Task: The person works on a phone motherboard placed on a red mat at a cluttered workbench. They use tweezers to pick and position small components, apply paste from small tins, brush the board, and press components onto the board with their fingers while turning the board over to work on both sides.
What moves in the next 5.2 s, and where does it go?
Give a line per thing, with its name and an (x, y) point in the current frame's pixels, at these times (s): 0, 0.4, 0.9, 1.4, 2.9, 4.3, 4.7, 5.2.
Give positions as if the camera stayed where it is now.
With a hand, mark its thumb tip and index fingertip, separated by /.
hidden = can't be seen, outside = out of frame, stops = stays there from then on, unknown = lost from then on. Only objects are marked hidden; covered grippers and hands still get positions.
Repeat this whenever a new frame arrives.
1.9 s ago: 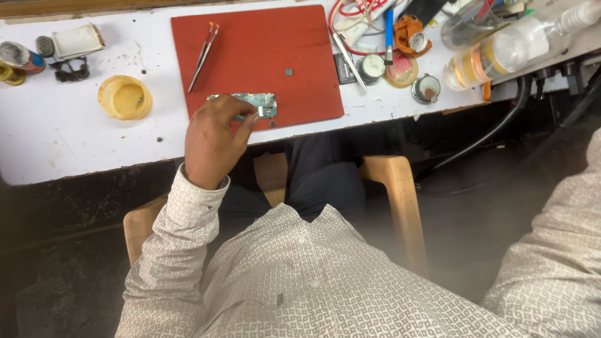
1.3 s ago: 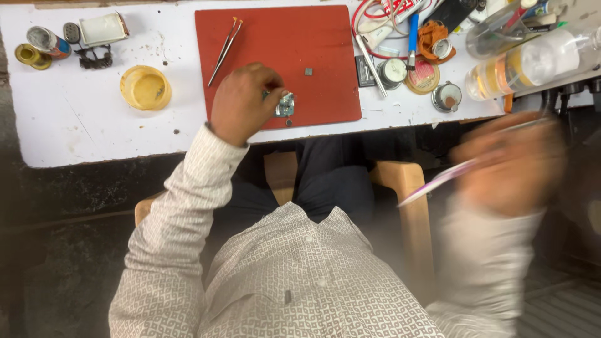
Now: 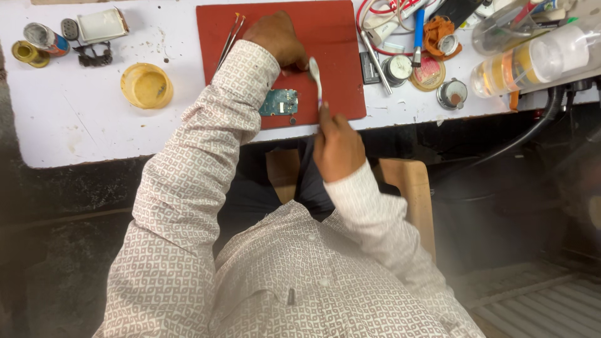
right hand: (322, 132)/(324, 103) (325, 132)/(325, 104) (325, 130)/(324, 101) (333, 141)/(330, 114) (324, 130)/(326, 100) (334, 123)/(327, 96) stops

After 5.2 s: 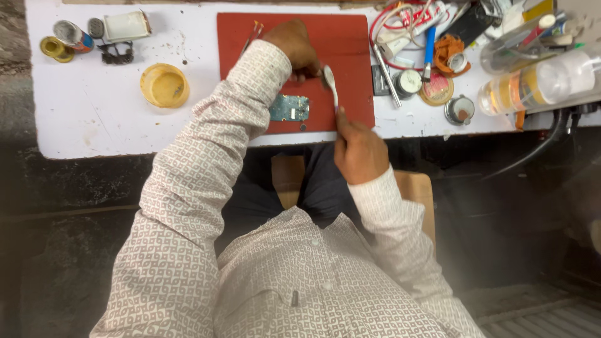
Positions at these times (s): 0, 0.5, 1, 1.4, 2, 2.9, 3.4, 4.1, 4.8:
white and purple toothbrush: (336, 105) (332, 93) (334, 94) (338, 113) (476, 46) (464, 74) (464, 74) (466, 71) (475, 59)
small dark square chip: hidden hidden (318, 60) (318, 59) (324, 71) (335, 94) (332, 89) (346, 88) (342, 89)
left hand: (315, 73)/(306, 72) (315, 71)/(309, 70) (313, 71)/(307, 69) (314, 61)/(305, 64) (325, 58)/(318, 49) (336, 94)/(348, 54) (328, 90)/(324, 80) (317, 80)/(307, 78) (332, 91)/(317, 69)
right hand: (342, 131)/(337, 104) (339, 125)/(334, 99) (343, 123)/(337, 98) (350, 134)/(347, 111) (464, 56)/(485, 37) (354, 119)/(361, 119) (336, 96)/(342, 92) (457, 78)/(460, 75) (459, 61)/(494, 54)

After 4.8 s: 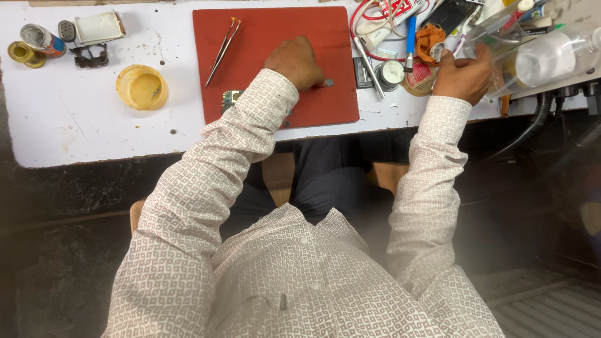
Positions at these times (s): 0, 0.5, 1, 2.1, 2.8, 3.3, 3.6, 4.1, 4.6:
white and purple toothbrush: (460, 47) (472, 57) (360, 119) (345, 119) (340, 104) (396, 111) (460, 54) (459, 23) (448, 62)
left hand: (319, 85)/(303, 64) (318, 85)/(304, 68) (321, 82)/(307, 69) (323, 79)/(314, 68) (319, 81)/(310, 74) (323, 76)/(317, 66) (325, 72)/(325, 68) (325, 65)/(330, 57) (272, 55)/(279, 46)
right hand: (445, 49)/(480, 41) (459, 57)/(476, 43) (358, 141)/(366, 116) (353, 141)/(346, 115) (350, 125)/(344, 105) (399, 117)/(399, 97) (451, 70)/(462, 53) (454, 32)/(466, 20) (350, 85)/(351, 74)

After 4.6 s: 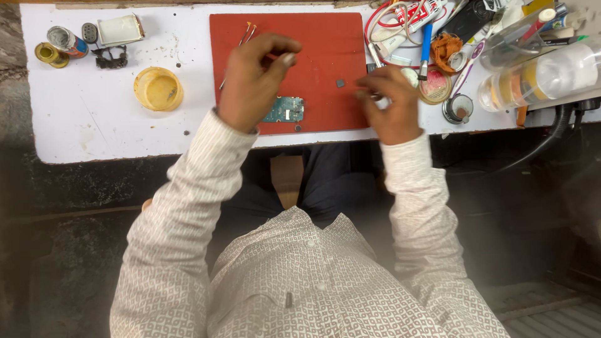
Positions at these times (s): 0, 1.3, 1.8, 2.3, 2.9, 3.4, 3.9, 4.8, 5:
small dark square chip: (340, 84) (329, 103) (325, 106) (324, 108) (324, 108) (325, 108) (327, 107) stops
left hand: (287, 58)/(294, 50) (275, 138)/(267, 94) (281, 134)/(275, 93) stops
right hand: (364, 90)/(366, 79) (331, 109)/(332, 95) (327, 113)/(330, 100) (327, 113)/(329, 100) (327, 113)/(329, 100) (327, 113)/(329, 100) (330, 112)/(331, 99) stops

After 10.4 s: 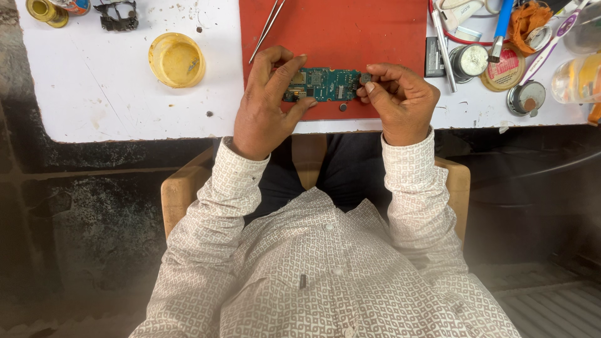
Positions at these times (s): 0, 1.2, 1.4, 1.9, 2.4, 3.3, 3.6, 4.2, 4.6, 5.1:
small dark square chip: (365, 78) (363, 79) (363, 79) (363, 79) (364, 80) (370, 77) (370, 77) (377, 75) (373, 74) (385, 71)
right hand: (368, 82)/(372, 68) (365, 83)/(369, 68) (365, 83)/(369, 69) (364, 83)/(370, 70) (368, 83)/(370, 72) (372, 78)/(373, 66) (373, 78)/(374, 67) (378, 75)/(381, 70) (375, 77)/(380, 61) (388, 71)/(393, 65)

